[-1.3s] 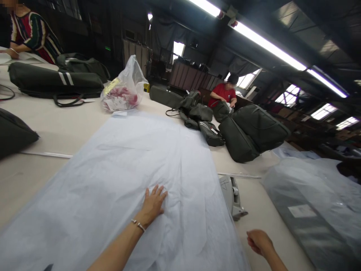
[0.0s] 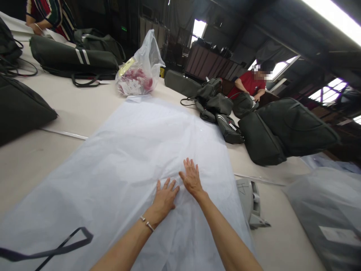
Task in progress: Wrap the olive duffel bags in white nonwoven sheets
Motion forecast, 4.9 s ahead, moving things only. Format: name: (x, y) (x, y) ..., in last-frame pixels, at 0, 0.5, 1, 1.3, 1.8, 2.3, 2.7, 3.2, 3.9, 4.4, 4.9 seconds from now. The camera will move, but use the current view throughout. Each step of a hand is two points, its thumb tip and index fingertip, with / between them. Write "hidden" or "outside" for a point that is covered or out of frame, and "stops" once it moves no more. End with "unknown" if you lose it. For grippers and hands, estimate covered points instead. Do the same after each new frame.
white nonwoven sheet: (155, 181) (155, 175) (147, 183) (144, 194) (137, 218) (128, 224) (122, 238) (124, 250) (116, 253) (115, 238) (129, 230)
left hand: (173, 206)/(180, 187) (171, 188)/(173, 174) (163, 197)/(166, 183) (154, 219)/(159, 205) outside outside outside (78, 269)/(82, 269) (77, 268)/(82, 267) outside (119, 220)/(132, 199)
right hand: (181, 172)/(185, 161) (175, 164)/(178, 154) (186, 158)/(188, 151) outside/(229, 254) (218, 267)/outside outside outside outside outside outside outside

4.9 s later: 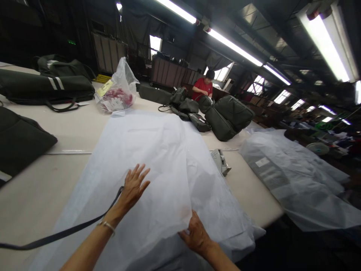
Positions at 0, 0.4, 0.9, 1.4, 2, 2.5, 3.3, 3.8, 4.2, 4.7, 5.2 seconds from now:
white nonwoven sheet: (158, 181) (161, 174) (157, 155) (151, 153) (152, 156) (153, 170) (159, 183) (154, 182) (152, 181) (155, 180) (156, 184)
left hand: (150, 181)/(151, 172) (140, 174)/(137, 164) (139, 142)/(135, 135) (118, 138)/(113, 137) (139, 144)/(137, 137) (171, 217)/(175, 208) (155, 206)/(156, 205) (167, 233)/(170, 235) (168, 247)/(175, 247) (169, 245)/(175, 246) outside/(181, 258)

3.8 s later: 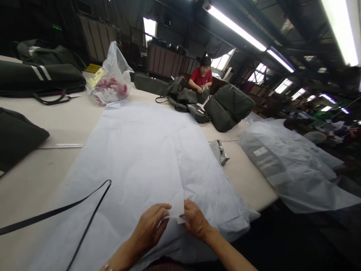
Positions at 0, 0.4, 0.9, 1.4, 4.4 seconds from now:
white nonwoven sheet: (152, 173) (151, 173) (153, 171) (154, 175) (175, 177)
left hand: (165, 220)/(169, 222) (167, 232)/(173, 232) (168, 231)/(174, 231) (170, 266)/(179, 241) (176, 247)/(180, 231)
right hand: (182, 223)/(178, 219) (184, 239)/(183, 242) (181, 248)/(180, 249) (189, 230)/(185, 229) (222, 177)/(225, 179)

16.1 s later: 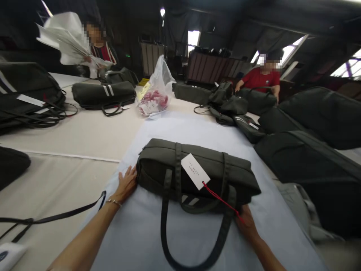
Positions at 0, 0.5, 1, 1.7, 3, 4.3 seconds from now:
white nonwoven sheet: (183, 215) (178, 252) (175, 270) (175, 270) (194, 269) outside
olive duffel bag with white stripes: (195, 177) (189, 168) (189, 168) (187, 164) (189, 163) (202, 207)
left hand: (137, 176)/(142, 171) (118, 242)/(124, 220) outside outside outside outside
right hand: (233, 206)/(235, 198) outside/(246, 245) (209, 230)/(207, 206) (208, 178)/(212, 149) (226, 197)/(227, 192) outside

